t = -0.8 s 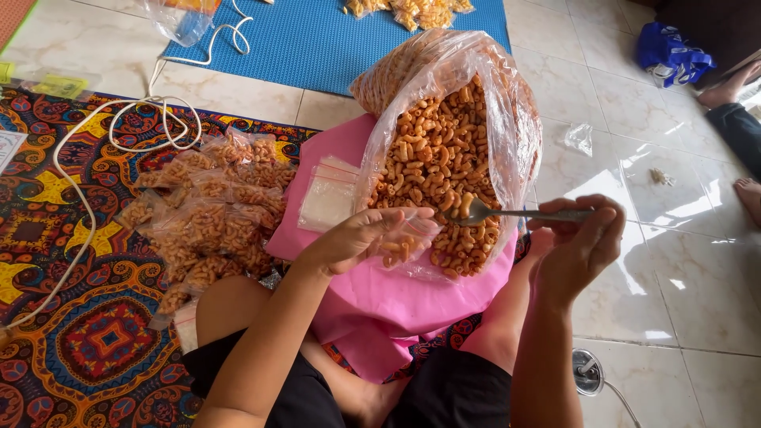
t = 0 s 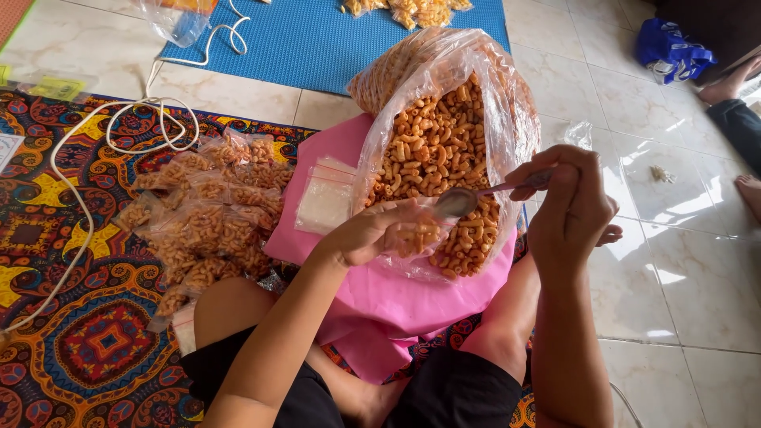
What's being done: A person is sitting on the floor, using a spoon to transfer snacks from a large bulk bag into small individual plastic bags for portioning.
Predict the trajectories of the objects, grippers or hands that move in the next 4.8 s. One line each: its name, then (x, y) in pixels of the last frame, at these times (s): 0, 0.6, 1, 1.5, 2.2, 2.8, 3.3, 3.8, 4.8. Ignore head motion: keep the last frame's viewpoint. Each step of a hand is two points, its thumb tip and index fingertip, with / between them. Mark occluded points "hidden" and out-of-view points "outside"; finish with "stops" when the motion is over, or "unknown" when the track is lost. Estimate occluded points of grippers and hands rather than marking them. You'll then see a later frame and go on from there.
metal spoon: (490, 191) (477, 207) (485, 246) (473, 215) (482, 224) (506, 216) (463, 235) (493, 256) (466, 265)
small clear zip bag of snacks: (415, 233) (424, 233) (377, 224) (389, 232) (395, 233) (408, 241) (414, 242) (392, 229) (386, 229)
left hand: (412, 203)/(433, 218) (427, 196)/(445, 219) (363, 186)/(398, 189) (376, 192)/(414, 207) (382, 199)/(417, 209) (402, 209)/(422, 220) (406, 216)/(423, 229) (385, 213)/(409, 227) (377, 203)/(410, 213)
right hand: (568, 164)/(535, 165) (543, 173)/(513, 182) (568, 245)/(541, 247) (535, 229)/(515, 226) (554, 239)/(530, 238) (598, 218)/(568, 213) (521, 268)/(492, 243) (571, 229)/(547, 230) (526, 270)/(510, 269)

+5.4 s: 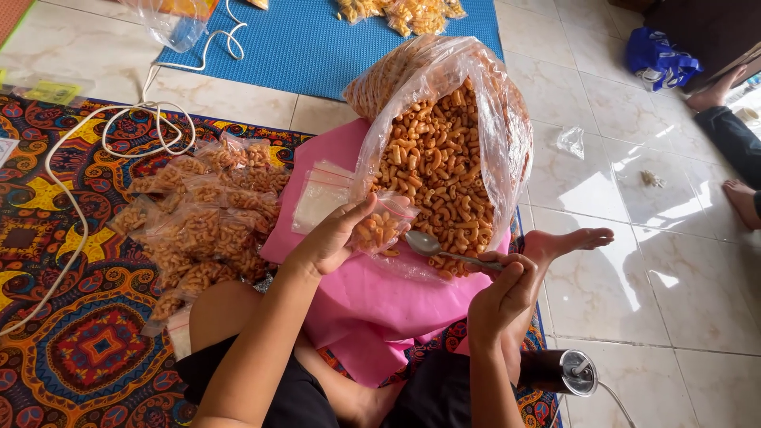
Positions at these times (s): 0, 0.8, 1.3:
left hand: (371, 198)/(402, 204) (372, 197)/(375, 220) (370, 195)/(380, 218)
right hand: (521, 265)/(505, 262) (532, 259)/(510, 258) (537, 260)/(517, 257)

